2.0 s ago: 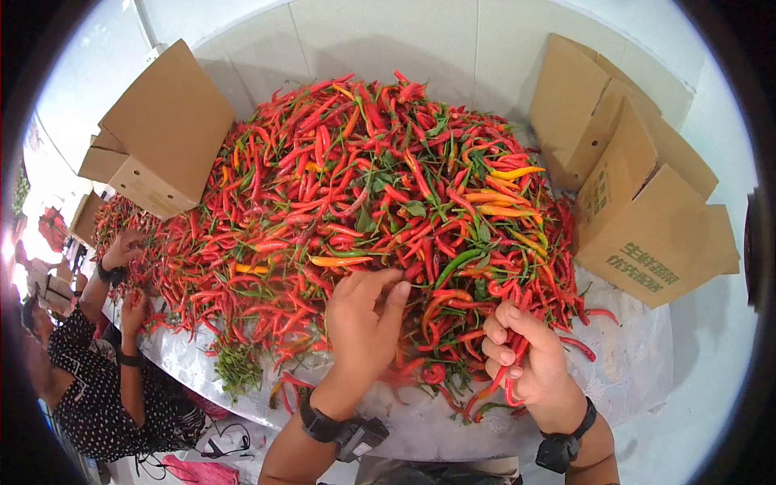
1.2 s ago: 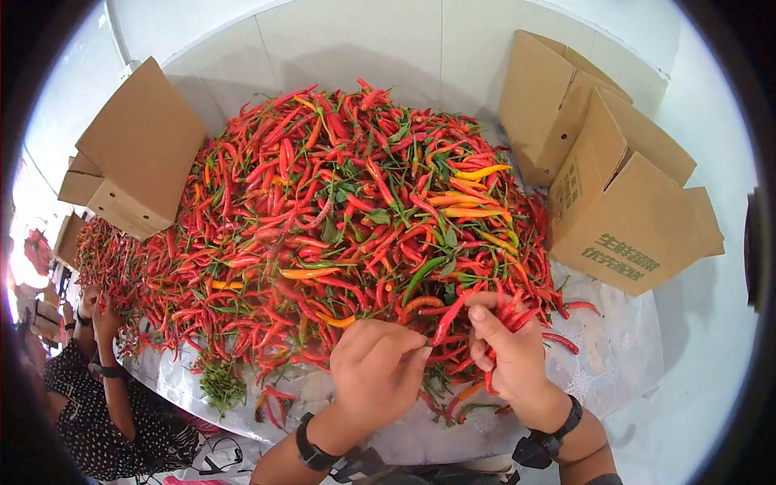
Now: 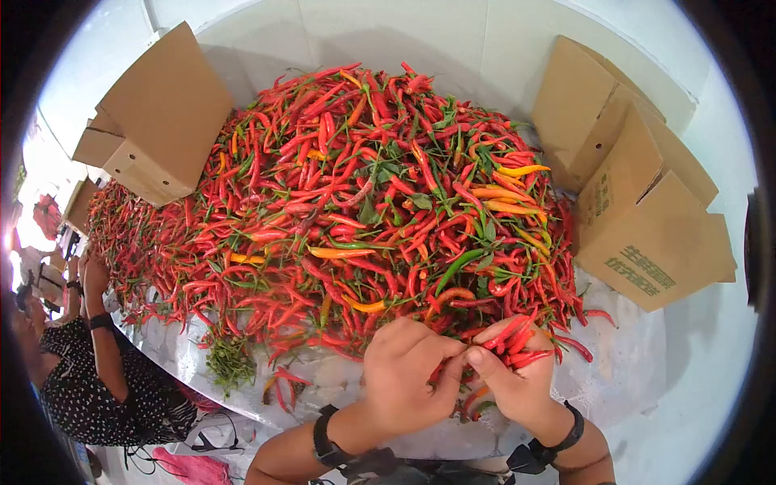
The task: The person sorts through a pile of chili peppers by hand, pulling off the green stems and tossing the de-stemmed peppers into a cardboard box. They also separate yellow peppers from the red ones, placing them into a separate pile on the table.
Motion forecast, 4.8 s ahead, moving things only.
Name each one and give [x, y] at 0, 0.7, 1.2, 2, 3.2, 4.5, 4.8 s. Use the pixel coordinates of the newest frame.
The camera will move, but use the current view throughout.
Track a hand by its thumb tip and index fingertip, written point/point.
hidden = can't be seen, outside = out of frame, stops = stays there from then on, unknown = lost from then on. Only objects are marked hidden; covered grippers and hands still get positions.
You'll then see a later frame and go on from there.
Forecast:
bunch of red chili peppers: [514, 342] [530, 342] [528, 329] [511, 347] [527, 345] [524, 332] [519, 339]
slim red chili pepper: hidden hidden [444, 324] [480, 346] hidden hidden hidden
red chili pepper: hidden hidden hidden hidden [445, 287] [496, 335] [498, 334]
left hand: [456, 356]/[457, 350] [405, 289]/[397, 284] [433, 312]/[428, 304] [462, 353]/[454, 338] [428, 319]/[419, 305] [466, 354]/[464, 344] [465, 352]/[455, 354]
right hand: [468, 352]/[481, 337] [535, 299]/[517, 307] [492, 335]/[486, 325] [463, 360]/[471, 343] [522, 302]/[518, 301] [484, 342]/[477, 335] [472, 348]/[476, 334]

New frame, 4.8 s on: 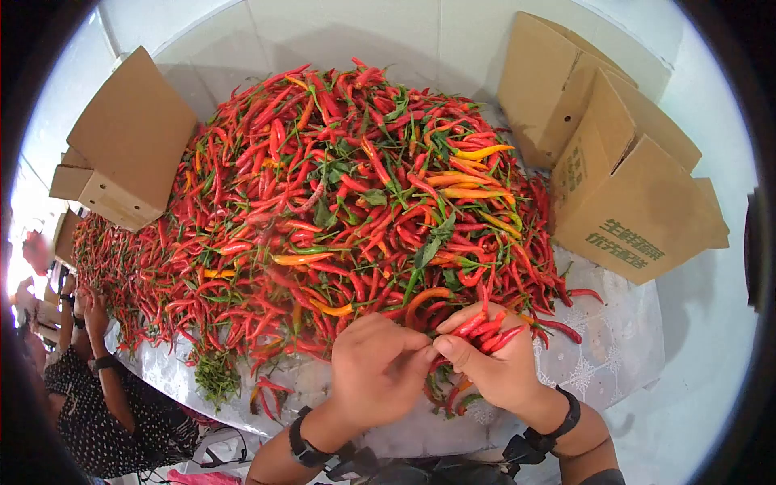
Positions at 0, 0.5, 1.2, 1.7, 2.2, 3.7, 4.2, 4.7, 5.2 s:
bunch of red chili peppers: [489, 331] [500, 328] [688, 117] hidden hidden hidden hidden hidden hidden
red chili pepper: [466, 327] [485, 308] hidden hidden hidden hidden hidden hidden hidden
curved orange-red chili pepper: hidden hidden hidden hidden hidden [455, 335] [450, 343] [450, 338] [437, 346]
left hand: [432, 349]/[421, 352] [415, 352]/[406, 352] [396, 324]/[384, 347] [338, 294]/[327, 271] [335, 301]/[325, 292] [438, 353]/[432, 339] [432, 356]/[427, 352] [435, 363]/[433, 361] [439, 360]/[437, 351]
right hand: [439, 345]/[443, 329] [500, 285]/[483, 302] [671, 122]/[674, 119] [551, 285]/[564, 278] [465, 346]/[462, 332] [441, 349]/[459, 327] [443, 363]/[459, 343] [447, 367]/[453, 338] [447, 370]/[450, 344]

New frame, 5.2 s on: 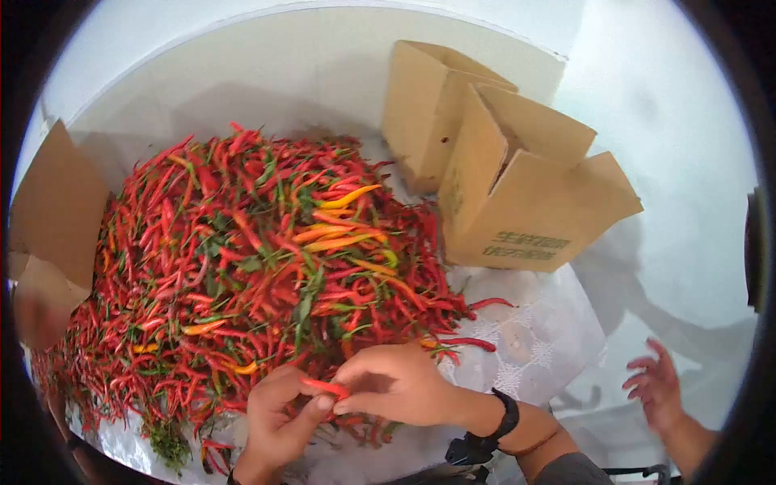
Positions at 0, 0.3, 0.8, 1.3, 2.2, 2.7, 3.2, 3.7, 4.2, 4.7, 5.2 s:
curved orange-red chili pepper: [327, 388] [328, 388] [381, 337] [377, 358] [372, 396] [372, 402] [376, 399] [375, 397] [388, 375] [366, 376] [358, 389]
left hand: [333, 401]/[331, 392] [331, 405]/[335, 399] [307, 393]/[299, 379] [184, 337]/[179, 347] [324, 383]/[317, 374] [323, 397]/[316, 391] [325, 390]/[318, 380] [326, 397]/[319, 391] [324, 396]/[317, 392] [327, 389]/[309, 374] [316, 384]/[309, 371]
right hand: [341, 408]/[338, 385] [340, 410]/[336, 390] [370, 347]/[360, 326] [372, 328]/[355, 343] [331, 386]/[331, 369] [326, 403]/[325, 385] [331, 387]/[336, 369] [330, 398]/[338, 381] [342, 374]/[344, 373] [336, 381]/[328, 361] [330, 386]/[327, 368]

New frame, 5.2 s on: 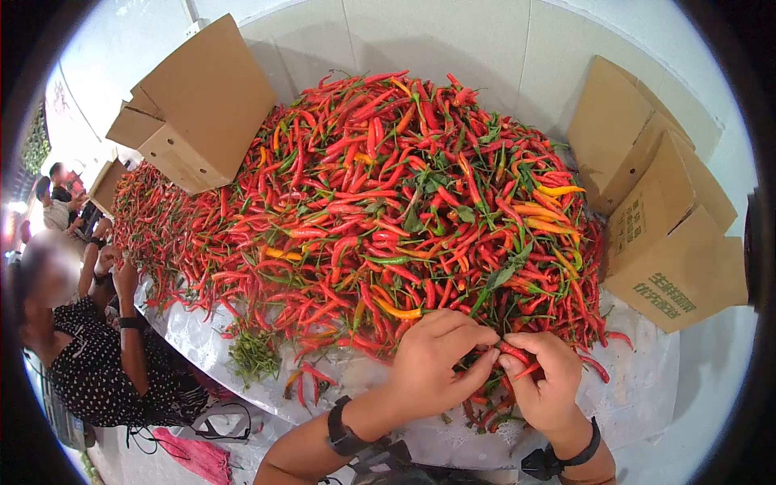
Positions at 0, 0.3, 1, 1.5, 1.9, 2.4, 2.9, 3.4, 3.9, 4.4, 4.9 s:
curved orange-red chili pepper: [529, 370] [523, 376] [524, 370] [530, 368] [524, 372] [528, 373] [525, 376] [525, 383] [523, 395] [515, 397] [519, 402]
small red chili pepper: [513, 353] [511, 359] [507, 353] [512, 351] [505, 354] [510, 354] [507, 357] [501, 363] [505, 374] [505, 374] [508, 383]
left hand: [489, 353]/[493, 338] [486, 357]/[490, 343] [478, 356]/[484, 345] [492, 356]/[492, 344] [488, 360]/[488, 347] [483, 356]/[483, 348] [486, 362]/[491, 345] [484, 363]/[486, 350] [491, 377]/[498, 364] [489, 376]/[494, 361] [490, 384]/[494, 376]
right hand: [500, 359]/[511, 341] [500, 362]/[507, 345] [498, 361]/[502, 343] [504, 358]/[512, 341] [497, 362]/[506, 347] [501, 362]/[499, 347] [497, 365]/[495, 353] [495, 371]/[487, 361] [501, 375]/[487, 373] [506, 378]/[488, 377] [511, 385]/[484, 393]

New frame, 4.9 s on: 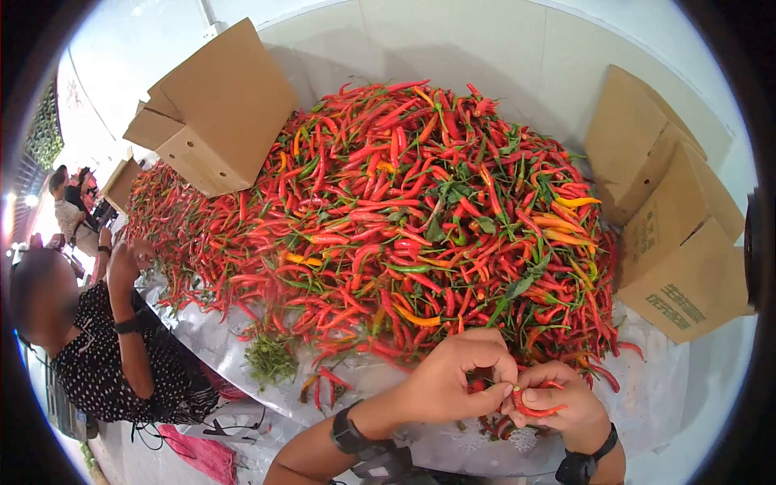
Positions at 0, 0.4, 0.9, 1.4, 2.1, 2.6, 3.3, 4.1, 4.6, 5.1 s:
small red chili pepper: [524, 390] [554, 374] [541, 373] hidden hidden hidden hidden hidden hidden hidden
red chili pepper: hidden hidden hidden [540, 347] [536, 368] [536, 385] hidden hidden hidden hidden
red chili pepper: hidden hidden hidden hidden hidden hidden [475, 261] [538, 347] [528, 367] [522, 386]
handful of de-stemmed red chilies: hidden hidden hidden [559, 365] [567, 375] [565, 379] [552, 373] [575, 364] [553, 384] [563, 387]
left hand: [507, 391]/[511, 384] [488, 347]/[483, 340] [465, 269]/[459, 256] [503, 353]/[504, 346] [517, 376]/[515, 368] [520, 395]/[517, 390] [469, 276]/[464, 263] [517, 357]/[515, 342] [513, 366]/[506, 356] [517, 389]/[505, 384]
right hand: [527, 392]/[500, 400] [543, 377]/[516, 374] [522, 375]/[513, 378] [560, 349]/[539, 340] [520, 379]/[529, 366] [521, 395]/[524, 386] [549, 351]/[539, 343] [538, 356]/[534, 345] [516, 373]/[525, 357] [515, 395]/[516, 382]

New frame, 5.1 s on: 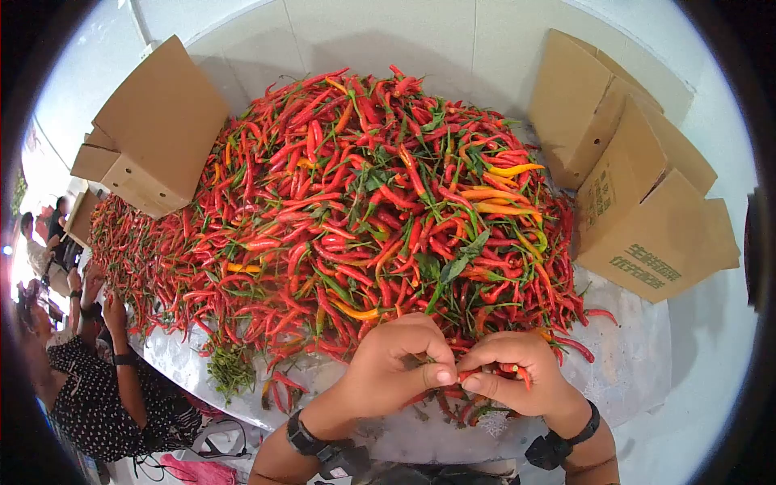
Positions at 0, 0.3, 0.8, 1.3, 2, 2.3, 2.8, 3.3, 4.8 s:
red chili pepper: [468, 375] [499, 335] hidden hidden hidden hidden hidden hidden hidden
red chili pepper: hidden hidden [495, 248] [469, 349] [465, 361] [494, 339] hidden hidden hidden
red chili pepper: hidden hidden hidden hidden hidden hidden [429, 322] [483, 342] [496, 347]
handful of de-stemmed red chilies: [517, 371] [517, 359] [513, 267] [493, 377] [502, 385] [530, 353] [553, 320] [521, 348] [511, 369]
left hand: [461, 378]/[449, 374] [457, 365]/[442, 367] [452, 355]/[440, 356] [463, 356]/[454, 347] [456, 356]/[454, 361] [436, 364]/[435, 369] [422, 333]/[419, 318] [470, 360]/[468, 344] [470, 379]/[463, 373]
right hand: [463, 384]/[462, 370] [500, 340]/[485, 332] [496, 258]/[495, 238] [469, 357]/[470, 339] [460, 378]/[463, 353] [489, 351]/[484, 343] [561, 281]/[547, 293] [474, 356]/[475, 335] [489, 351]/[476, 353]

